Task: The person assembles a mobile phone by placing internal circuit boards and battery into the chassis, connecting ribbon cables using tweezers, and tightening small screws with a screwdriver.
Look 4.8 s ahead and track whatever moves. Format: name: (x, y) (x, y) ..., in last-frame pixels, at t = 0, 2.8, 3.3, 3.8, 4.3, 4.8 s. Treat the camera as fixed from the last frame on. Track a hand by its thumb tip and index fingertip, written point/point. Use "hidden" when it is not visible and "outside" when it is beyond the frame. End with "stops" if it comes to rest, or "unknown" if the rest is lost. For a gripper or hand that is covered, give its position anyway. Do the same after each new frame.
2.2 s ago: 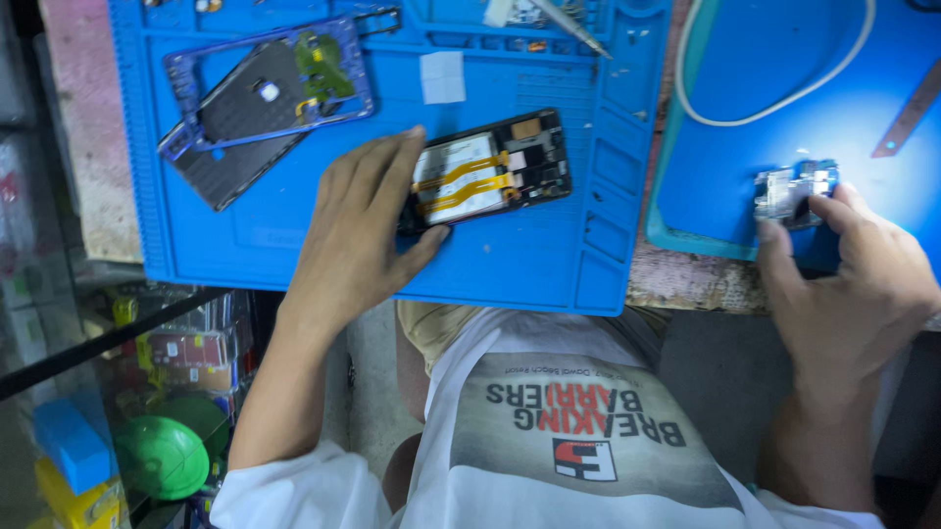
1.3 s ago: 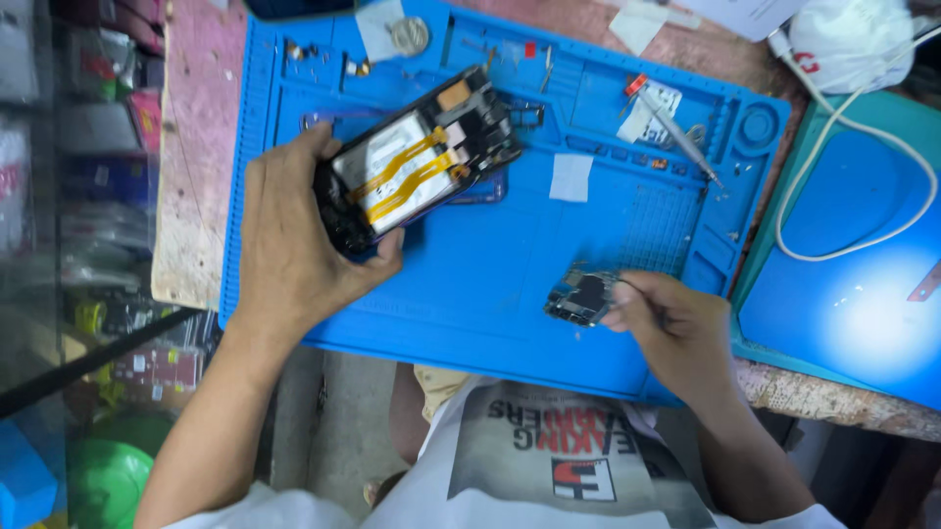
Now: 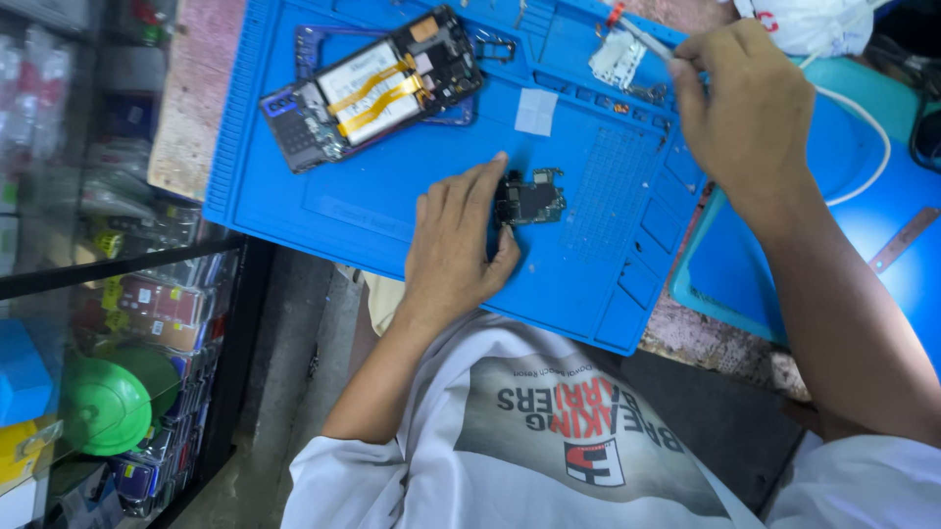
small green circuit board: (529, 197) (522, 164) (522, 164) (522, 164) (563, 182) (565, 180)
gold tweezers: hidden hidden (696, 260) (689, 266) (847, 244) (806, 299)
silver screwdriver with red cap: (647, 40) outside outside hidden hidden hidden
left hand: (504, 239)/(496, 157) outside unknown
right hand: (680, 70)/(689, 66) outside (701, 268)/(714, 268) (711, 286)/(717, 259) (793, 276)/(785, 271) (824, 296)/(812, 287)

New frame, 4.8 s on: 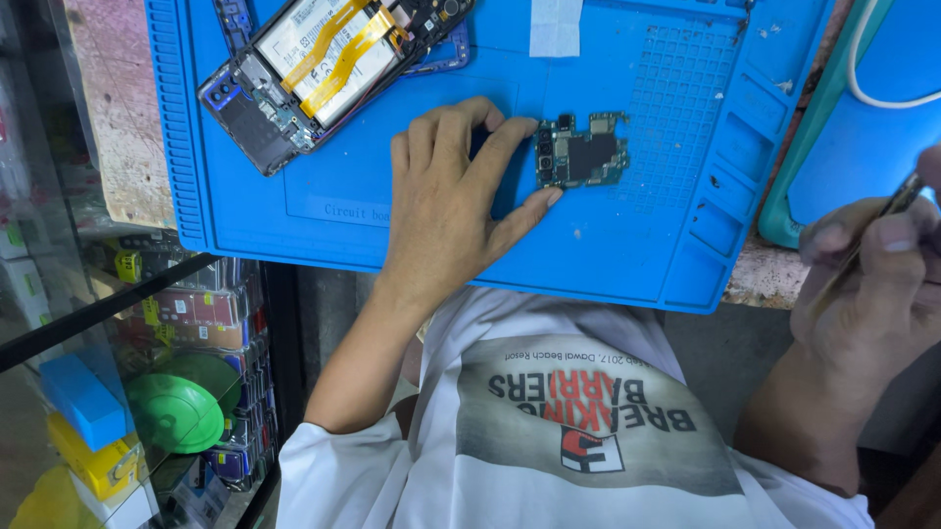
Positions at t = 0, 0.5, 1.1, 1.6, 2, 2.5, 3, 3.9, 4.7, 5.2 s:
small green circuit board: (581, 151) (595, 145) (598, 137) (612, 133) (624, 140) (631, 126) (625, 113) (613, 114) (628, 114) (643, 140)
gold tweezers: (868, 242) (848, 274) (744, 246) (741, 233) (741, 252) (764, 250) (780, 166) (702, 133) (704, 135) (720, 166)
left hand: (554, 199)/(528, 126) (564, 196)/(529, 128) (560, 198)/(513, 91) (541, 170)/(541, 88) (637, 186)/(608, 77) (606, 180)/(608, 62) (608, 170)/(599, 80) (609, 161)/(590, 80) (607, 163)/(598, 84) (615, 197)/(614, 120)
right hand: (893, 240)/(874, 226) (825, 271)/(816, 239) (715, 240)/(744, 228) (701, 242)/(733, 216) (712, 247)/(748, 229) (730, 243)/(763, 216) (768, 182)/(802, 136) (697, 141)/(712, 133) (694, 140)/(711, 132) (706, 176)/(722, 158)

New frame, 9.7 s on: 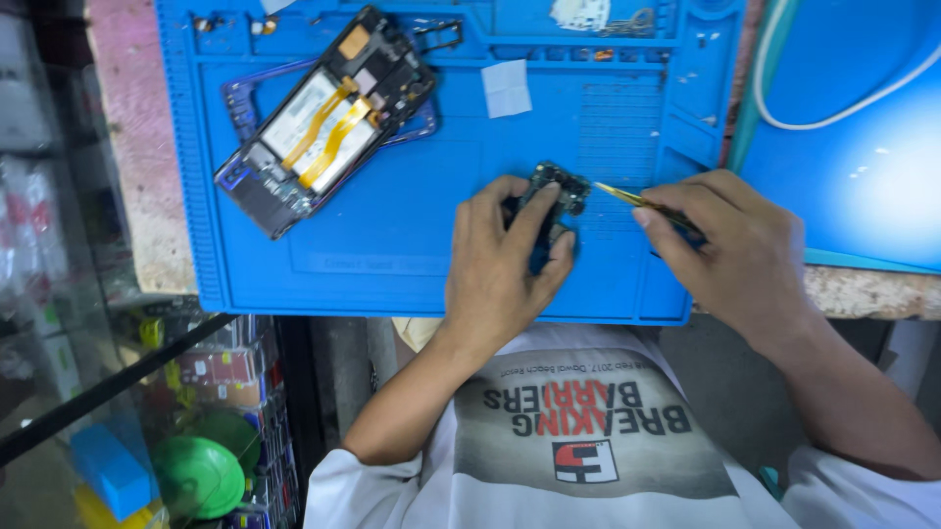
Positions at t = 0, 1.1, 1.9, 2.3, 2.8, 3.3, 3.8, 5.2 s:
small green circuit board: (550, 203) (551, 204) (552, 206) (550, 207) (550, 205) (550, 205) (549, 203) (530, 214)
gold tweezers: (647, 207) (640, 202) (652, 206) (646, 202) (650, 215) (642, 212) (635, 200) (657, 160)
left hand: (565, 242)/(550, 189) (569, 243)/(551, 189) (571, 243)/(550, 189) (568, 243)/(548, 190) (567, 241)/(547, 187) (568, 243)/(548, 191) (566, 241)/(548, 188) (535, 268)/(468, 197)
right hand: (640, 216)/(648, 197) (635, 219)/(642, 205) (632, 217)/(641, 202) (628, 214)/(643, 204) (635, 224)/(645, 209) (630, 223)/(642, 207) (627, 217)/(652, 214) (682, 172)/(690, 149)

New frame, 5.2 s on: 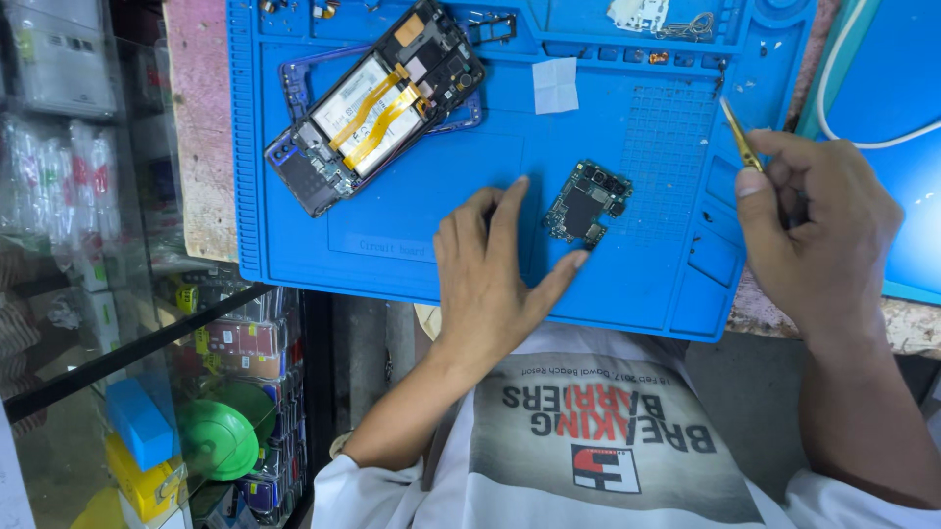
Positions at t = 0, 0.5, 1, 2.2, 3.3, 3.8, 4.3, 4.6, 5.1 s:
open phone chassis with battery and orange cables: (375, 109) (375, 109) (387, 89) (524, 187) (554, 196) (566, 212) (565, 216) (561, 199) (568, 204)
small green circuit board: (588, 204) (588, 204) (583, 196) (707, 199) (618, 193) (589, 232) (564, 267) (609, 198) (615, 198)
gold tweezers: (747, 151) (735, 125) (730, 111) stops
left hand: (581, 258)/(522, 177) (565, 253)/(535, 195) (391, 173)/(334, 67) (463, 257)/(455, 137) (552, 254)/(548, 229) (544, 271)/(543, 243) (545, 270)/(547, 226) (550, 254)/(553, 205) (600, 215)/(593, 146)
right hand: (752, 172)/(765, 148) (750, 177)/(757, 148) (581, 249)/(603, 170) (688, 241)/(727, 180) (635, 239)/(619, 188) unknown

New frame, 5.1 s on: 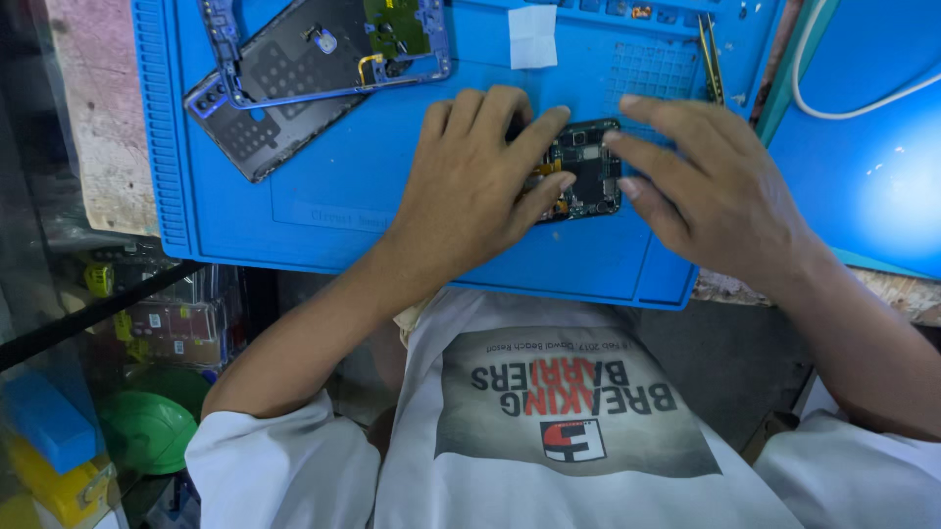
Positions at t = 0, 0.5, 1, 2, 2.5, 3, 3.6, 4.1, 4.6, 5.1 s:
left hand: (570, 186)/(564, 110) (573, 194)/(579, 128) (584, 180)/(568, 122) (576, 136)/(588, 109) (584, 138)/(596, 109) (590, 138)/(602, 109) (596, 139)/(610, 107) (597, 162)/(603, 115) (591, 168)/(604, 121) (591, 168)/(602, 110)
right hand: (620, 197)/(608, 142) (618, 200)/(615, 122) (612, 197)/(613, 122) (627, 216)/(640, 198) (617, 221)/(623, 199) (617, 216)/(626, 206) (620, 222)/(620, 212) (617, 219)/(627, 212) (617, 221)/(626, 213) (616, 215)/(633, 210)

